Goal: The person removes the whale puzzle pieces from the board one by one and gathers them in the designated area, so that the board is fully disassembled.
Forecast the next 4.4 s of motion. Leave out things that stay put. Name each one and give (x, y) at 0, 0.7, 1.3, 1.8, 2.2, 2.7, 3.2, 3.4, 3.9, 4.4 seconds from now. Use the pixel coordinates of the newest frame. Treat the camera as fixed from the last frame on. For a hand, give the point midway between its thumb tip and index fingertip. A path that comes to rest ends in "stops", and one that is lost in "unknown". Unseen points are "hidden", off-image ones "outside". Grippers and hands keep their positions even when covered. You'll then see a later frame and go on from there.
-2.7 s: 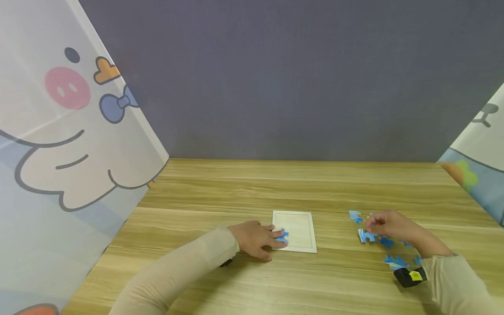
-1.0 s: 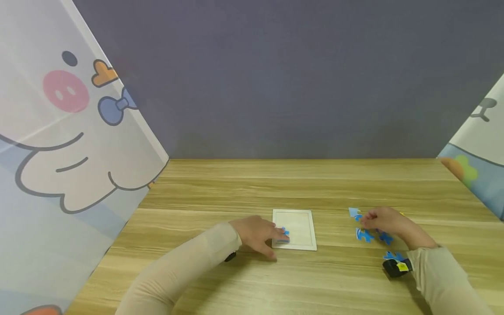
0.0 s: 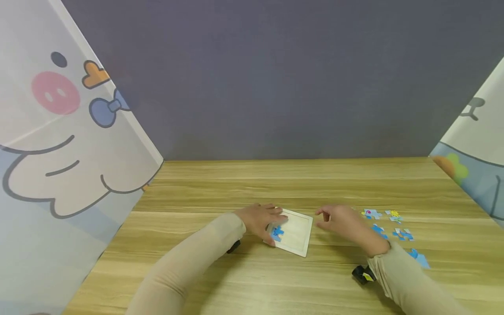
blue puzzle corner piece: (276, 234) (276, 234) (276, 234) (285, 234) (286, 234) (287, 235) (290, 234) (290, 234) (305, 233) hidden
right hand: (318, 225) (298, 237) (295, 243) (294, 242) (293, 242) (294, 244) (297, 242) (295, 241) (310, 237) unknown

